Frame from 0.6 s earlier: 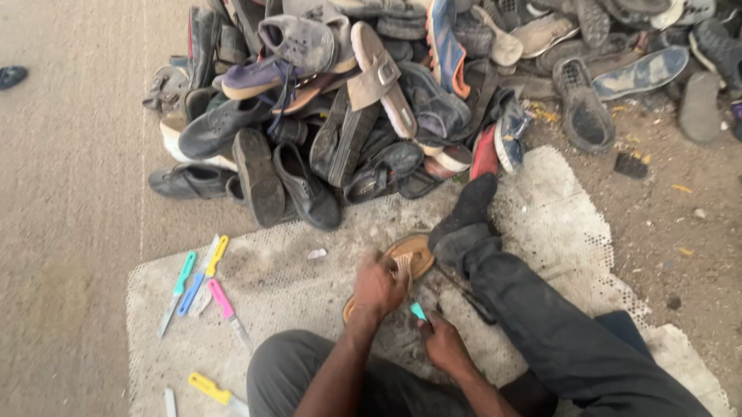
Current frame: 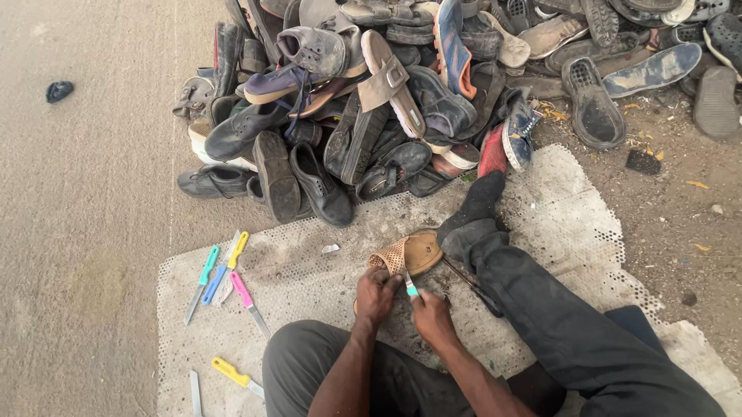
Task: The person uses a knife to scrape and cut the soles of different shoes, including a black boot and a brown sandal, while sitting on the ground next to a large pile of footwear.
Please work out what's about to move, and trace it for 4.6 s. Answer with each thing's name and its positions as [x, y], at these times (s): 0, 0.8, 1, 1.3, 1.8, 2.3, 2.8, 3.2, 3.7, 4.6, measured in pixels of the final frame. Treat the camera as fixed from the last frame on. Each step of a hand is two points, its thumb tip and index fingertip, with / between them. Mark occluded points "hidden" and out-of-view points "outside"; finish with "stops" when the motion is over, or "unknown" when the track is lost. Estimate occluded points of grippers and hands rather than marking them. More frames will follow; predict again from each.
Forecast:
tan sandal sole: [406, 262] [404, 261] [404, 260] [405, 258] [399, 274] [408, 276] [412, 266] [410, 261] [402, 279] [409, 265]
teal-handled knife: [410, 288] [404, 307] [400, 303] [396, 292] [377, 355] [416, 289] [392, 270] [387, 303] [380, 346] hidden
woven tan sandal strap: [392, 256] [385, 254] [384, 254] [381, 251] [351, 248] [370, 237] [392, 245] [379, 247] [276, 266] hidden
left hand: [399, 278]/[395, 283] [393, 272]/[388, 280] [392, 272]/[389, 276] [390, 270]/[387, 276] [347, 256]/[351, 256] [389, 258]/[375, 270] [374, 253]/[377, 254] [363, 254]/[366, 247] [292, 249]/[301, 247] [399, 309]/[372, 283]
right hand: [414, 297]/[411, 302] [405, 313]/[400, 322] [398, 314]/[401, 310] [393, 305]/[395, 306] [388, 335]/[389, 332] [420, 300]/[416, 282] [394, 279]/[399, 275] [389, 289]/[392, 278] [401, 338]/[397, 333] [635, 323]/[642, 315]

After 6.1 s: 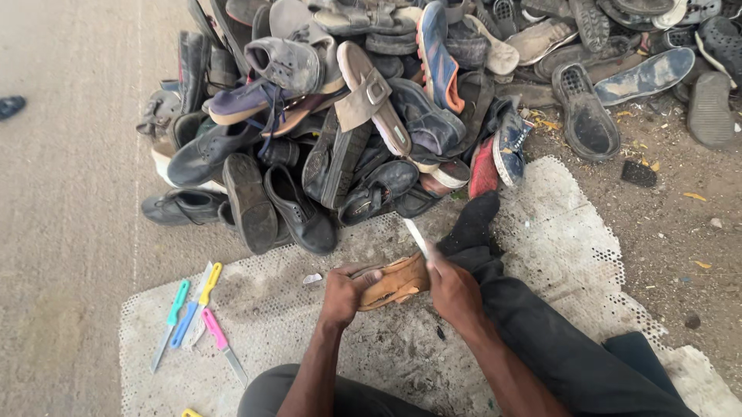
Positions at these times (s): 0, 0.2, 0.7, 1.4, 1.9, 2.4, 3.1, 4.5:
tan sandal sole: [392, 281] [392, 279] [394, 260] [402, 258] [396, 264] [401, 265] [399, 263] [372, 268]
teal-handled knife: [424, 249] [420, 242] [445, 306] [435, 374] [422, 266] [427, 285] [427, 342] [427, 342]
left hand: [379, 274]/[381, 268] [373, 264]/[376, 259] [368, 258]/[363, 266] [373, 255]/[369, 267] [370, 256]/[371, 270] [373, 256]/[375, 260] [375, 254]/[374, 257] [367, 230]/[361, 238]
right hand: [432, 266]/[431, 242] [428, 276]/[428, 246] [455, 335]/[455, 306] [453, 348]/[457, 332] [424, 300]/[430, 267] [426, 323]/[435, 293] [416, 250]/[435, 256] [449, 317]/[455, 316]

